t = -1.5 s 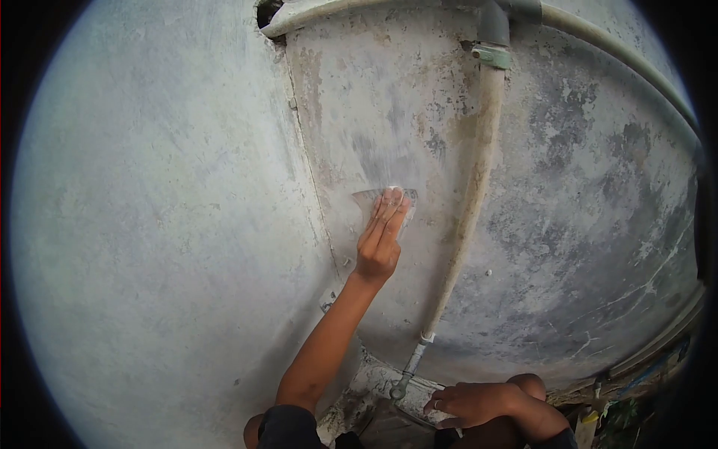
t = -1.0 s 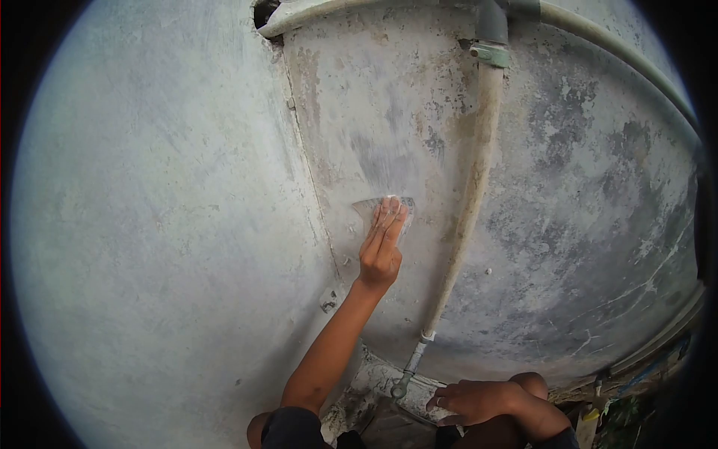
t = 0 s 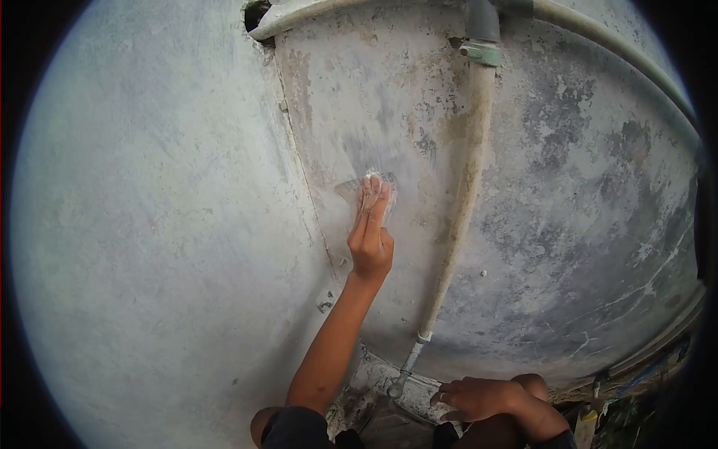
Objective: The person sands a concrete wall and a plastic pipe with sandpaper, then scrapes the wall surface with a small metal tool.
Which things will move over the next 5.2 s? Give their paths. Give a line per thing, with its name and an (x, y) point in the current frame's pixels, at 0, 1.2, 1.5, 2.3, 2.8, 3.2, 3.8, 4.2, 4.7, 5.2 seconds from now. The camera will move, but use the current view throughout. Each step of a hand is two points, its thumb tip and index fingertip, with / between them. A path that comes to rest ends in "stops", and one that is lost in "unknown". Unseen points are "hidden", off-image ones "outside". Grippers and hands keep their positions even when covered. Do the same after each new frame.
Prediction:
piece of reddish-brown sandpaper: (367, 193) (351, 206) (352, 203) (318, 162) (312, 152) (321, 173) (303, 87) (318, 114) (303, 87) (301, 105)
left hand: (371, 214)/(385, 184) (364, 214)/(365, 191) (361, 208)/(361, 185) (331, 175)/(321, 149) (326, 157)/(315, 136) (332, 182)/(323, 161) (313, 95)/(307, 74) (326, 123)/(318, 101) (312, 92)/(304, 69) (313, 125)/(302, 96)

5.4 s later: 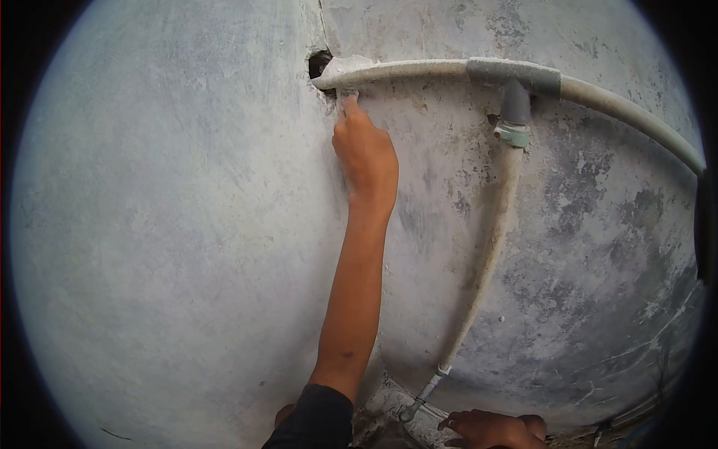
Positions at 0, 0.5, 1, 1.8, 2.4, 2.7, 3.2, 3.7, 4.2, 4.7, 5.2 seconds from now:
piece of reddish-brown sandpaper: (349, 102) (375, 241) (378, 241) (377, 248) stops
left hand: (361, 133)/(355, 108) (383, 250)/(380, 231) (381, 248)/(380, 232) (381, 248)/(380, 234) (382, 246)/(380, 239) stops
right hand: (449, 444)/(443, 428) outside outside outside outside outside outside outside outside outside outside

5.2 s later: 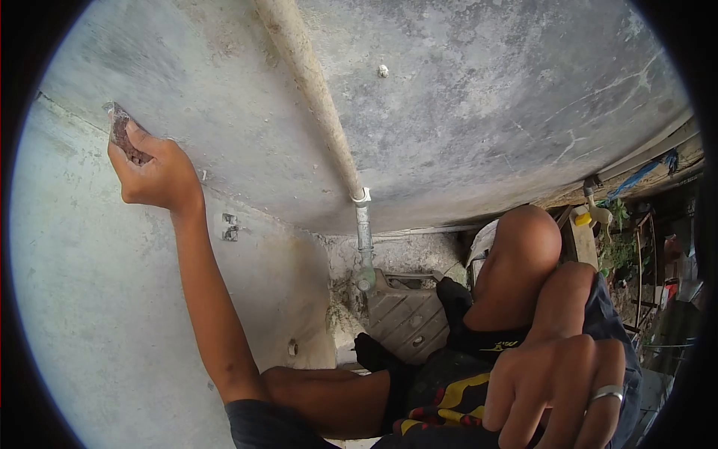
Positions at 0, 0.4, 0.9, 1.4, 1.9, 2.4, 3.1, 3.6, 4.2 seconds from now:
piece of reddish-brown sandpaper: (127, 135) (127, 135) (126, 136) (126, 136) (127, 155) stops
left hand: (131, 123)/(132, 126) (131, 124)/(132, 127) (130, 123)/(129, 125) (129, 123)/(128, 125) (129, 134)/(125, 136) stops
right hand: outside outside outside (584, 442)/outside outside outside (573, 447)/outside outside outside

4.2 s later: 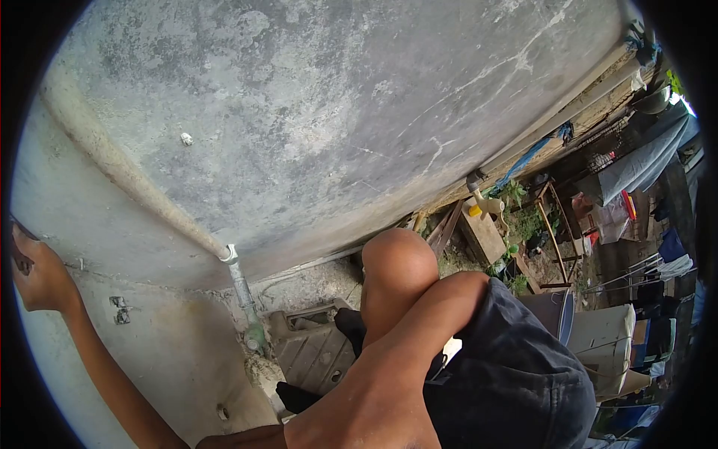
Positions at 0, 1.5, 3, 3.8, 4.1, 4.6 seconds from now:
piece of reddish-brown sandpaper: hidden (72, 242) (43, 244) (31, 249) (37, 249) (48, 230)

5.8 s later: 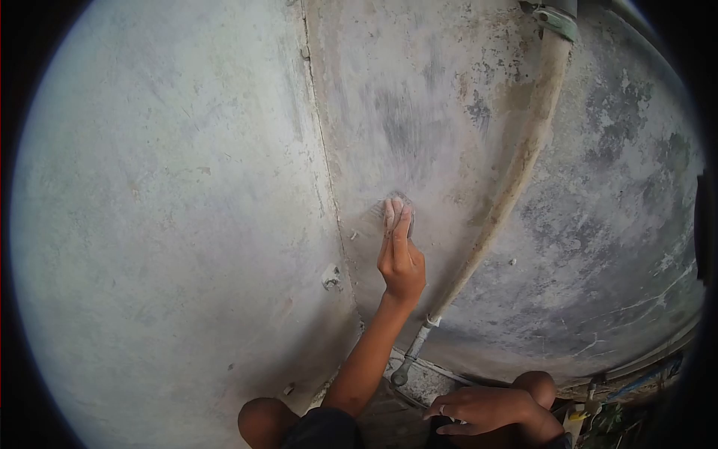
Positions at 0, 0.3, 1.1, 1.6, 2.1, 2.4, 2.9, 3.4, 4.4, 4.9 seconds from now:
piece of reddish-brown sandpaper: (394, 214) (389, 199) (389, 197) (394, 210) (400, 224) (392, 208) (397, 222) (396, 207) (370, 301) (394, 299)
left hand: (398, 221)/(403, 202) (396, 215)/(400, 195) (393, 213)/(398, 192) (397, 219)/(402, 199) (401, 238)/(409, 219) (395, 220)/(400, 199) (398, 230)/(404, 210) (399, 219)/(404, 200) (372, 288)/(372, 282) (386, 289)/(377, 282)
right hand: (440, 431)/(427, 415) (437, 436)/(426, 419) (442, 432)/(429, 413) (444, 423)/(431, 402) (440, 416)/(428, 394) (447, 421)/(433, 399) (445, 421)/(433, 398) (444, 421)/(431, 399) (433, 378)/(429, 358) (392, 320)/(401, 290)

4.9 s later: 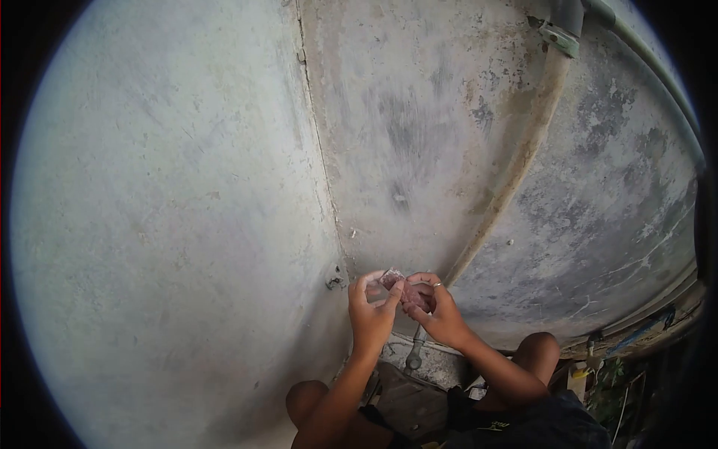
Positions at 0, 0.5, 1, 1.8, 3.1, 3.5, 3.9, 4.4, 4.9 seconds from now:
piece of reddish-brown sandpaper: (405, 291) (389, 278) (410, 228) (409, 217) (409, 187) (409, 198) (407, 200) (413, 221) (405, 197)
left hand: (397, 282)/(386, 277) (366, 271)/(368, 277) (374, 273)/(379, 279) (373, 270)/(377, 274) (369, 271)/(372, 275) stops
right hand: (406, 310)/(409, 281) (392, 289)/(394, 274) (400, 224)/(410, 216) (399, 207)/(414, 214) (396, 181)/(411, 186) (398, 195)/(414, 201) (396, 193)/(412, 200) (402, 212)/(416, 218) (395, 194)/(407, 200)

